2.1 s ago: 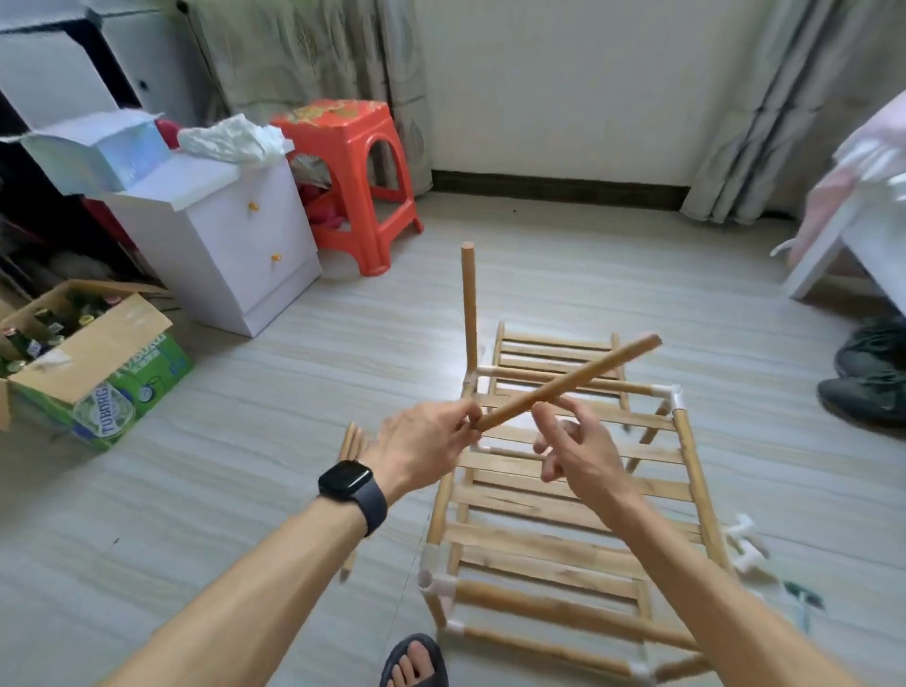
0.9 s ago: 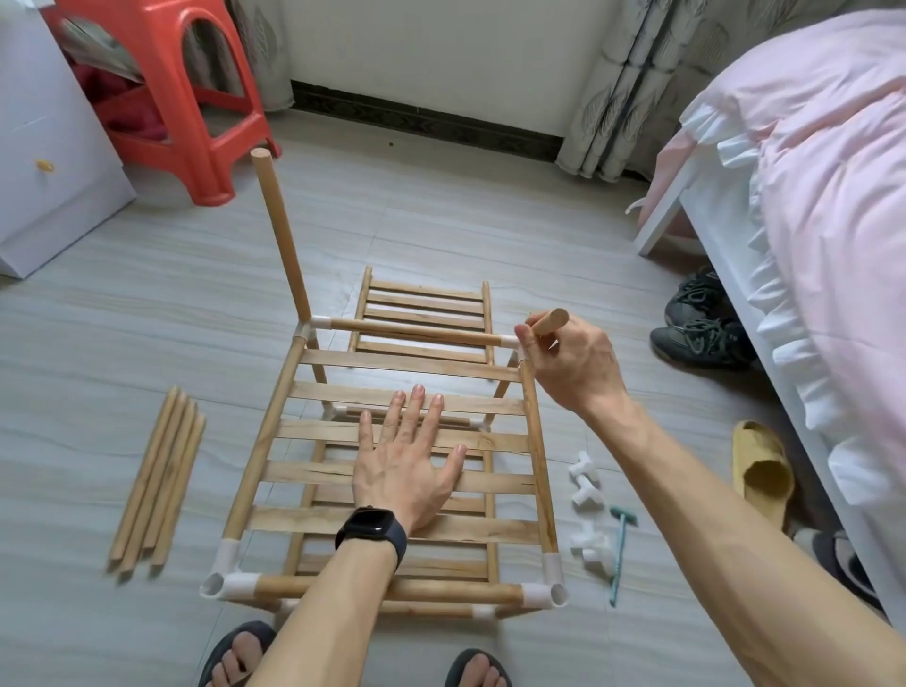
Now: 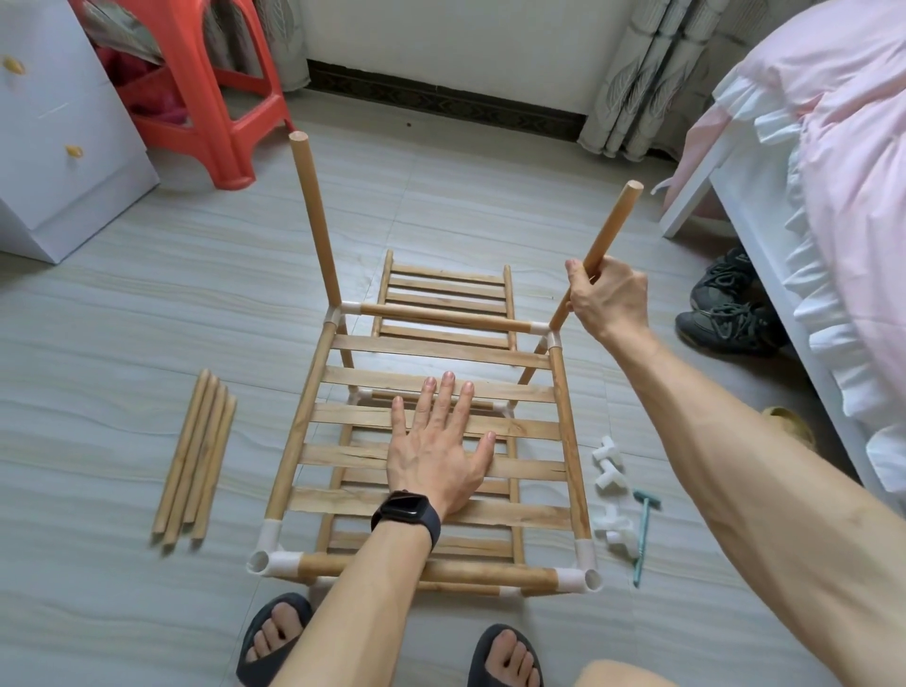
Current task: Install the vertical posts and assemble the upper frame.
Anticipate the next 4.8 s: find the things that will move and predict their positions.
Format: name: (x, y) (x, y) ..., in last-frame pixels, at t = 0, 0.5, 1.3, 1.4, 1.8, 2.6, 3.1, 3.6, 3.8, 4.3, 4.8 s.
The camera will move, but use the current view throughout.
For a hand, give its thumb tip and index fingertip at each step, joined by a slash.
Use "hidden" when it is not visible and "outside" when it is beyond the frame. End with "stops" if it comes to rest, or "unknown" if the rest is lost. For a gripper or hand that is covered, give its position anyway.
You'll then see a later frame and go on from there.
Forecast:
wooden rod: hidden hidden hidden hidden hidden (234, 360) (697, 451) (731, 560) (761, 544) (739, 507) (693, 466)
left hand: (487, 428)/(464, 375) (487, 418)/(439, 366) (245, 358)/(236, 330) (186, 391)/(169, 378) (210, 515)/(201, 509) (220, 452)/(230, 422) (504, 461)/(509, 414) (533, 494)/(531, 439) stops
right hand: (572, 253)/(572, 280) (551, 327)/(562, 309) (452, 399)/(474, 356) (385, 389)/(408, 339) (309, 394)/(318, 347) (272, 377)/(320, 345) (782, 349)/(794, 405) (737, 463)/(777, 545) (797, 454)/(841, 543) (775, 410)/(815, 484) (709, 368)/(732, 417)

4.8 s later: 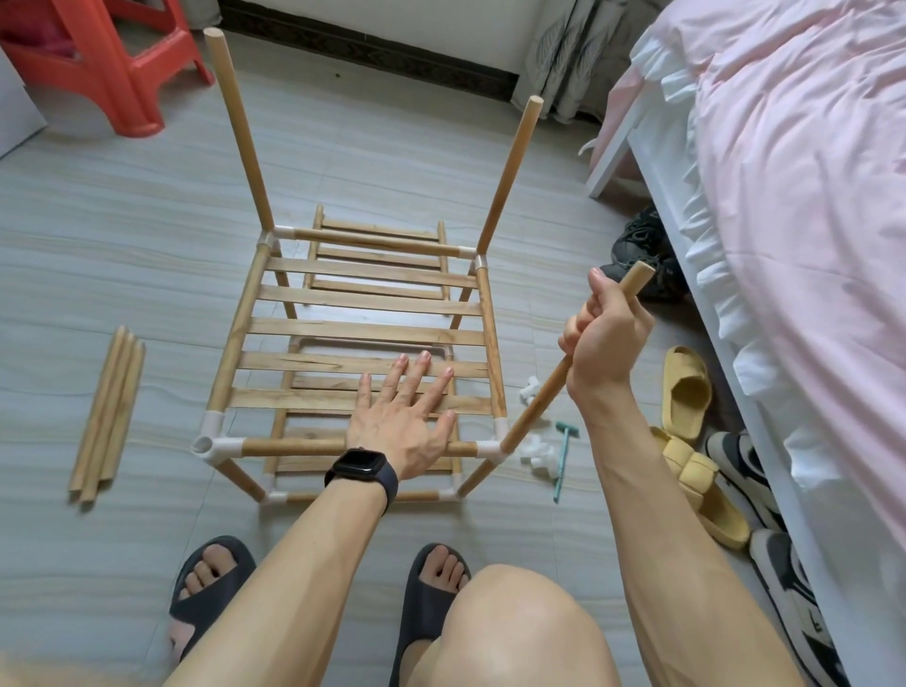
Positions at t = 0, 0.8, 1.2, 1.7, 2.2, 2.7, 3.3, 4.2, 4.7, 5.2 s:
wooden rod: (573, 358) (586, 422) (592, 419) (571, 421) (552, 427) (625, 394) stops
wooden rod: hidden hidden hidden hidden hidden hidden hidden (168, 396) (263, 287) (408, 386)
left hand: (452, 407)/(447, 360) (448, 407)/(446, 362) (435, 412)/(430, 367) (434, 417)/(427, 373) (295, 368)/(278, 356) (124, 458)/(108, 440) (121, 480)/(104, 465) (183, 448)/(184, 448) (201, 394)/(206, 383) (312, 388)/(317, 339)
right hand: (588, 276)/(601, 312) (541, 348)/(554, 405) (522, 368)/(529, 431) (511, 382)/(524, 433) (468, 436)/(500, 459) (287, 387)/(283, 377) (259, 352)/(256, 305) (289, 347)/(288, 303) (300, 357)/(326, 316) (372, 369)/(377, 409)

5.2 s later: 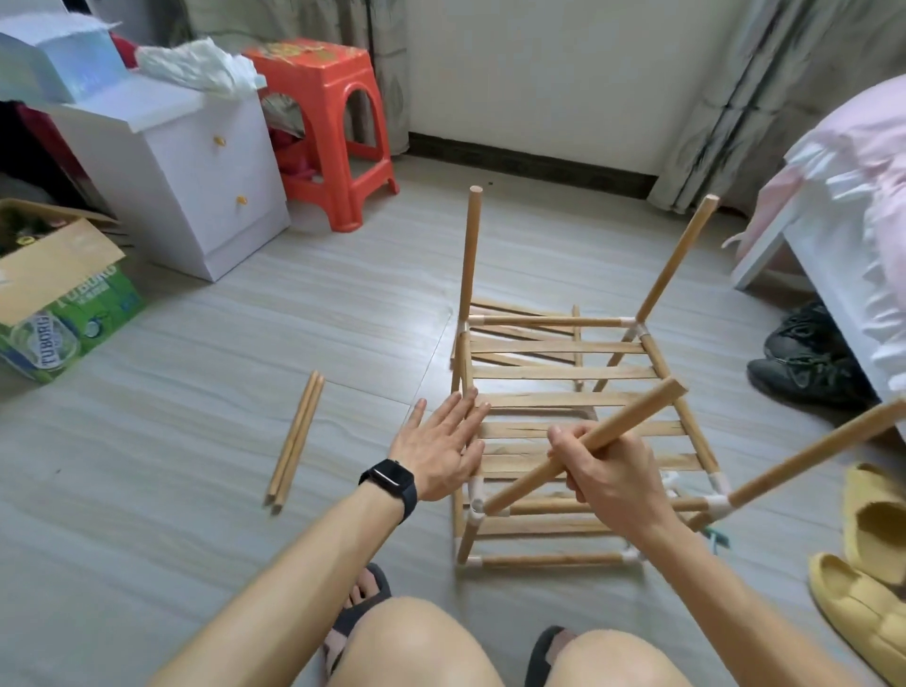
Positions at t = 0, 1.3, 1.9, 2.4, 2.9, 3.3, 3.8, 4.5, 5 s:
wooden slatted rack: (573, 411) (574, 413) (569, 415) (581, 420) (596, 428) (589, 426) (574, 424) (559, 411) (512, 380)
wooden rod: (818, 453) (818, 453) (818, 453) (818, 453) (822, 517) (820, 512) (787, 512) (767, 490) (679, 436)
wooden rod: (583, 446) (491, 452) (445, 433) (447, 429) (453, 427) (454, 434) (433, 428) (418, 410) (361, 377)
left hand: (481, 438)/(487, 397) (484, 343)/(486, 361) (516, 349)/(496, 362) (520, 332)/(519, 337) (496, 318)/(481, 371) (505, 318)/(477, 369) (467, 402)/(456, 446) (446, 391)/(442, 427) (434, 449)/(387, 457)
right hand: (552, 427)/(554, 462) (485, 499)/(501, 467) (509, 505)/(537, 444) (576, 441)/(583, 407) (887, 423)/(834, 479) (880, 411)/(830, 473) (712, 490)/(716, 530) (694, 479)/(700, 518) (627, 430)/(633, 469)

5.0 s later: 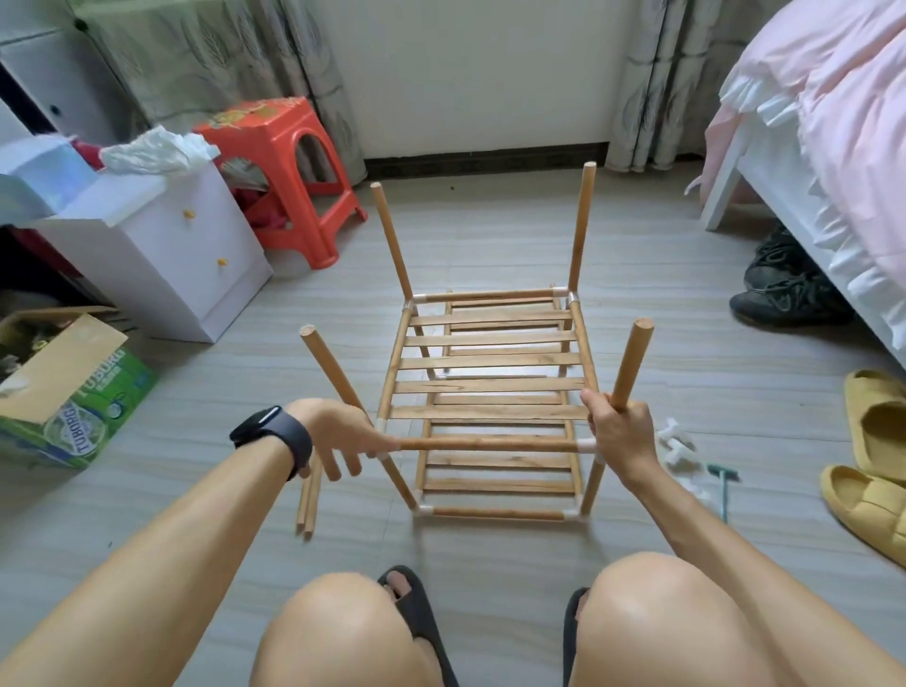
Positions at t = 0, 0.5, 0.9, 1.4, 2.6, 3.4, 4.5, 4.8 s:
white plastic corner connector: hidden (689, 487) (683, 484) (661, 442) (630, 295) (623, 312) stops
left hand: (407, 442)/(374, 459) (575, 418)/(570, 385) (571, 412)/(568, 379) (569, 417)/(561, 385) (605, 275)/(601, 277) (601, 309)/(590, 318) (599, 308)/(617, 298) (594, 308)/(618, 302)
right hand: (585, 389)/(595, 422) (629, 524)/(652, 495) (675, 513)/(667, 483) (662, 444)/(654, 447) (647, 269)/(622, 301) (650, 286)/(617, 314) (642, 292)/(603, 322) (629, 297)/(600, 320)

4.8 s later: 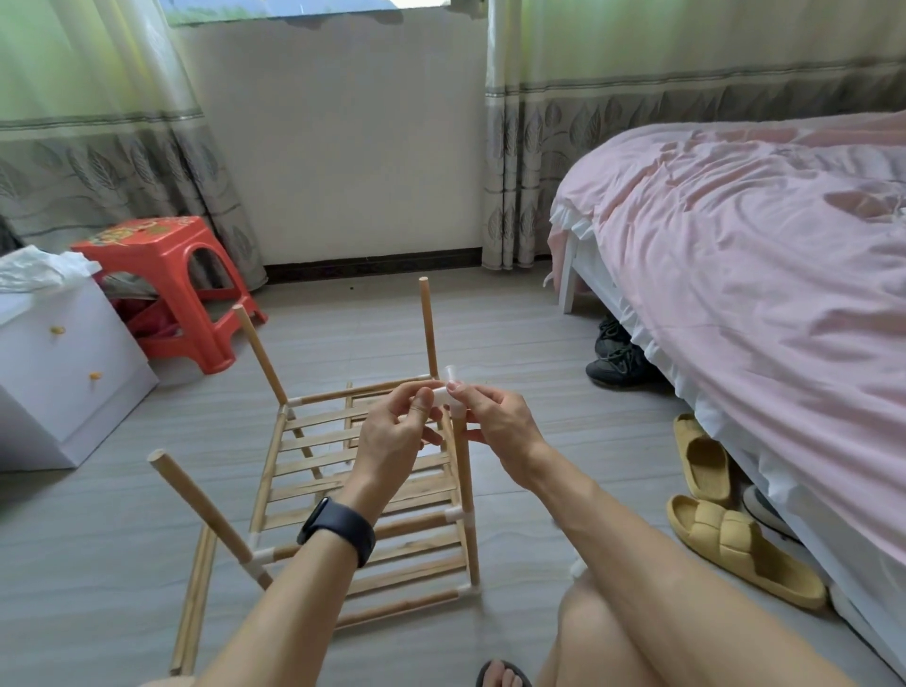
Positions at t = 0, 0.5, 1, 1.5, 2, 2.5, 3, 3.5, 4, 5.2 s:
white plastic corner connector: (450, 395) (453, 398) (473, 387) stops
white plastic corner connector: (578, 569) (578, 569) (578, 569) (578, 569) (549, 552) (447, 498) (205, 425) (154, 444) (147, 447) (119, 452)
left hand: (425, 391)/(442, 384) (432, 394)/(446, 388) (424, 445)/(419, 440) (423, 487)/(414, 455) (436, 487)/(423, 455) (403, 462)/(410, 460) (192, 421)/(209, 402) (143, 435)/(155, 423) (150, 446)/(156, 436) (137, 433)/(150, 428)
right hand: (445, 380)/(438, 399) (452, 382)/(443, 401) (523, 442)/(514, 452) (571, 597)/(571, 570) (543, 567)/(542, 560) (458, 508)/(455, 493) (231, 410)/(228, 398) (178, 423)/(172, 411) (175, 436)/(187, 426) (165, 443)/(171, 434)

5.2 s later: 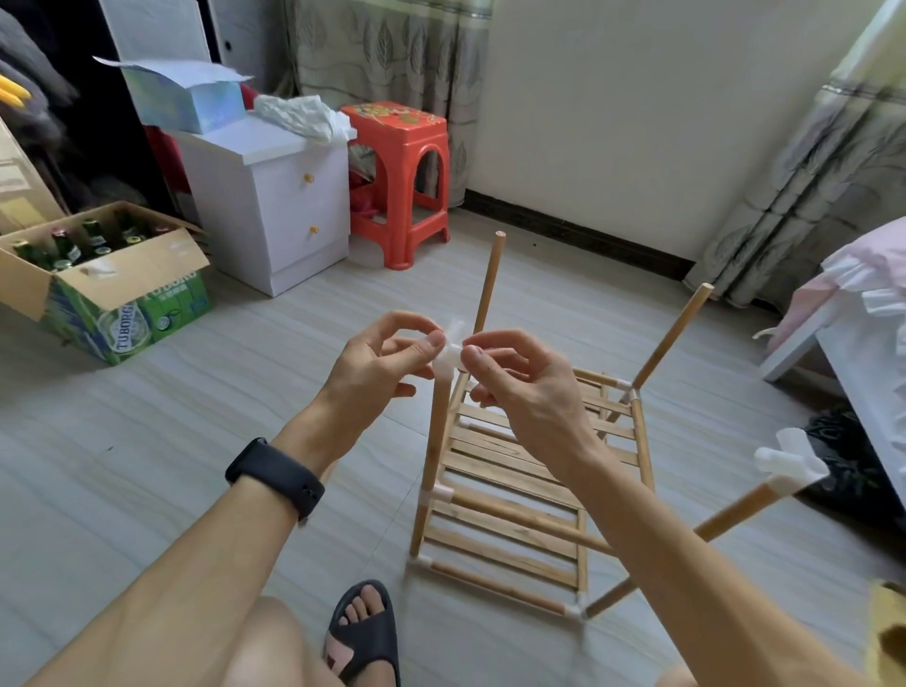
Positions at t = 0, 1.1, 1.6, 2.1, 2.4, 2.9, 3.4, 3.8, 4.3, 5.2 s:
wooden slatted rack: (531, 467) (531, 467) (531, 467) (531, 467) (541, 453) (539, 464) (567, 464) (532, 459) (537, 455) (553, 431)
wooden rod: (671, 337) (671, 337) (671, 337) (671, 337) (671, 337) (671, 337) (671, 337) (671, 337) (671, 337) (434, 400)
wooden rod: (436, 428) (436, 428) (436, 428) (436, 428) (436, 428) (642, 588) (749, 600) (772, 479) stops
white plastic corner connector: (449, 351) (441, 357) (428, 363) (446, 380) stops
left hand: (438, 330)/(440, 328) (452, 335)/(452, 355) (448, 339)/(447, 369) (414, 348)/(446, 386) (413, 438)/(445, 426) (427, 400)/(383, 341) (458, 409)/(472, 411) (500, 534)/(519, 515) (492, 495)/(494, 455) (474, 420)/(467, 436)
right hand: (469, 357)/(467, 347) (473, 356)/(460, 386) (464, 357)/(453, 394) (462, 452)/(472, 453) (392, 534)/(445, 497) (568, 594)/(615, 582) (665, 595)/(652, 594) (610, 508)/(627, 526) (490, 576)/(505, 556) (651, 507)/(656, 539)

